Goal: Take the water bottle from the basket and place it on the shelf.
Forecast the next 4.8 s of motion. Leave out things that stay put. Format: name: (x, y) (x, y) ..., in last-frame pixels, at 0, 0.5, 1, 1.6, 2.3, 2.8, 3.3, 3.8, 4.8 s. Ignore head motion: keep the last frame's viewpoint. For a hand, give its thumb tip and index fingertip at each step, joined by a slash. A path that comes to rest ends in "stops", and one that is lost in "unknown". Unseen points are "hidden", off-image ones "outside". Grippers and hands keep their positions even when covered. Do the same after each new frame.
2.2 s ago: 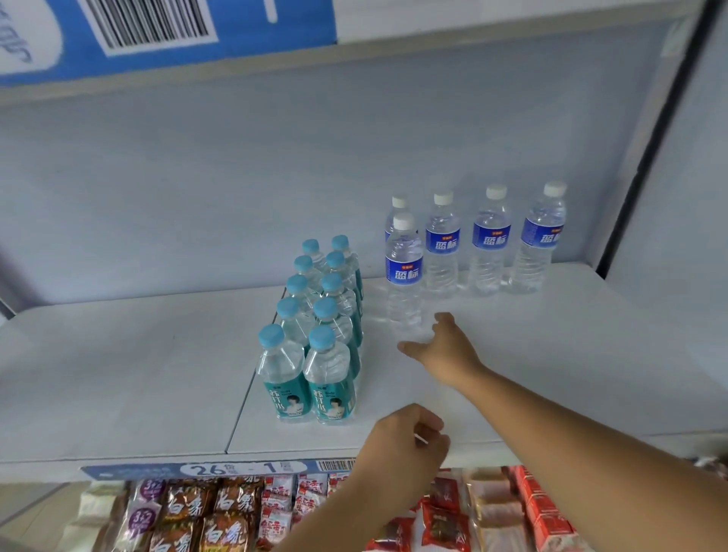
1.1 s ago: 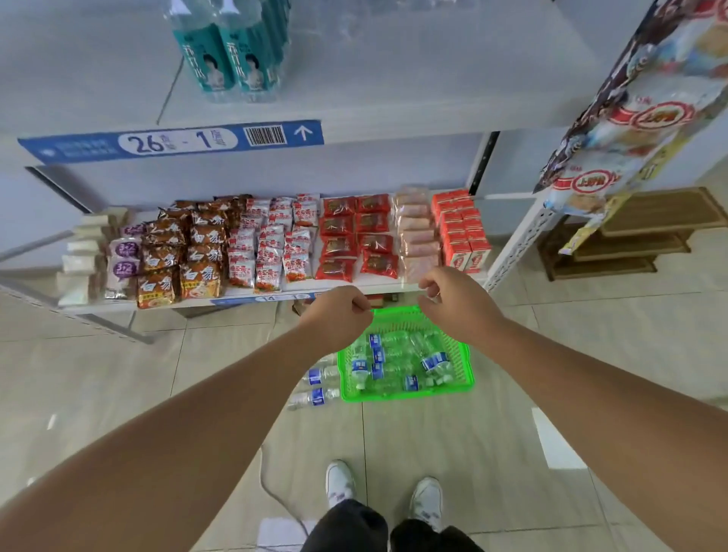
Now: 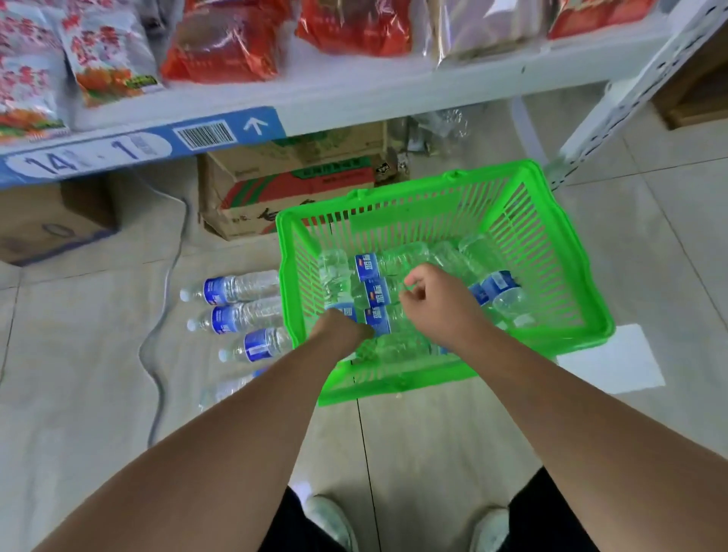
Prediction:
clear water bottle with blue label: (337, 290) (337, 290) (349, 291) (376, 290) hidden hidden hidden hidden hidden
left hand: (375, 329)/(353, 332) (376, 342)/(358, 339) (363, 343)/(358, 333) (345, 266)/(339, 269) unknown
right hand: (401, 290)/(405, 281) (389, 296)/(392, 286) (395, 311)/(393, 296) (383, 291)/(380, 251) unknown

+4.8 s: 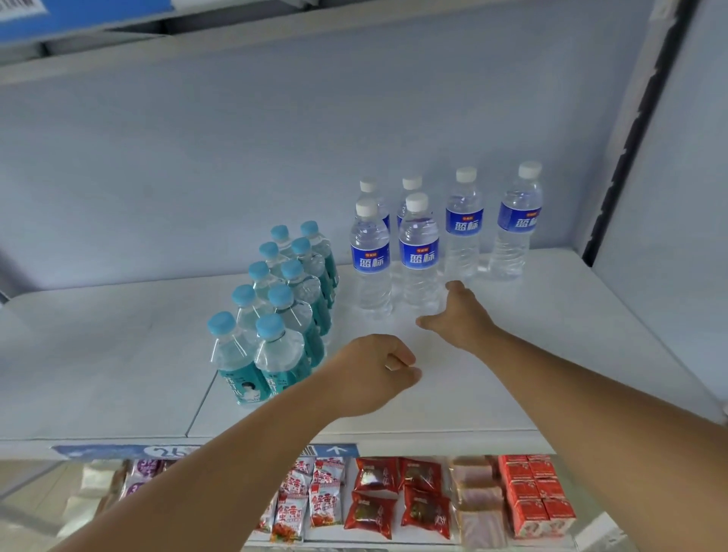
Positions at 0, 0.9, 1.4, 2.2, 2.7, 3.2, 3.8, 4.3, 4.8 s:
left hand: (420, 366)/(414, 360) outside outside outside outside outside outside outside outside
right hand: (415, 320)/(441, 290) outside outside outside outside outside outside outside outside

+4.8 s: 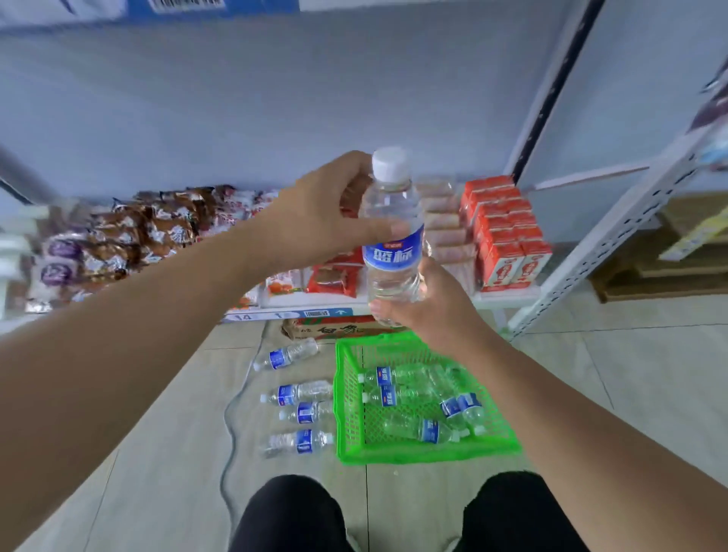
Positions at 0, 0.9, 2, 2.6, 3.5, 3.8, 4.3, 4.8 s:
clear water bottle with blue label: (392, 239) hidden outside outside stops
right hand: (376, 308)/(389, 273) outside outside outside (563, 130)/(563, 130) (510, 262)/(518, 261) (446, 378)/(448, 374) (421, 393)/(421, 388)

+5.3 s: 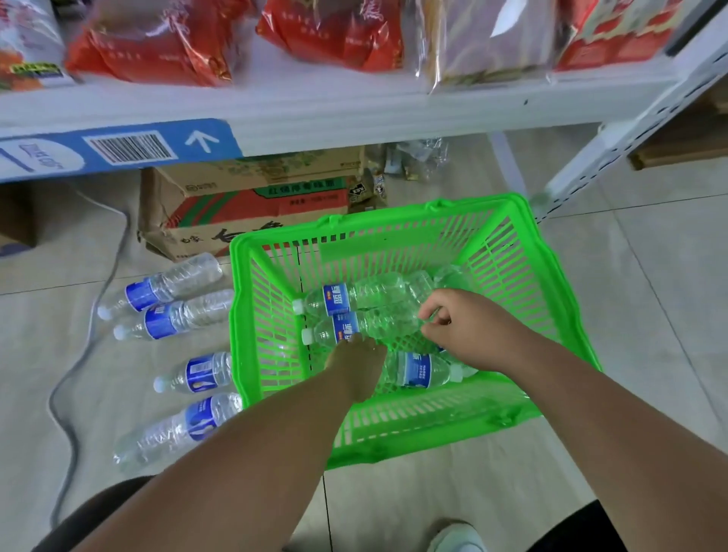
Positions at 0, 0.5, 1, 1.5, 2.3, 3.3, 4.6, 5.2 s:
clear water bottle with blue label: (407, 369) (402, 378) (398, 315) (438, 232) hidden hidden hidden hidden
left hand: (361, 375)/(373, 348) (364, 398)/(362, 363) (366, 361)/(347, 324) (413, 292)/(371, 253) unknown
right hand: (422, 323)/(418, 316) (426, 325)/(425, 318) (409, 316)/(443, 332) (377, 281)/(389, 248) unknown

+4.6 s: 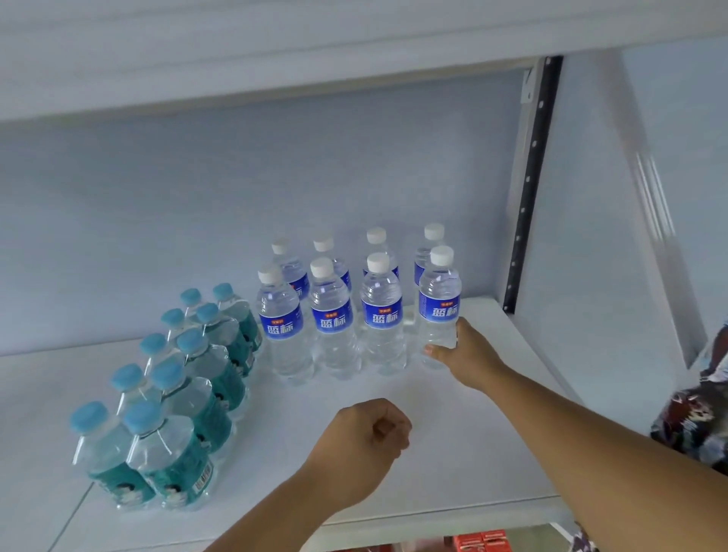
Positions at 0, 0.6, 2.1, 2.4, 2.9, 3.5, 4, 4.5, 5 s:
left hand: (397, 429)/(409, 436) (384, 482)/(399, 492) outside outside outside outside outside outside outside
right hand: (424, 346)/(443, 326) (437, 390)/(453, 372) outside outside outside outside outside outside outside

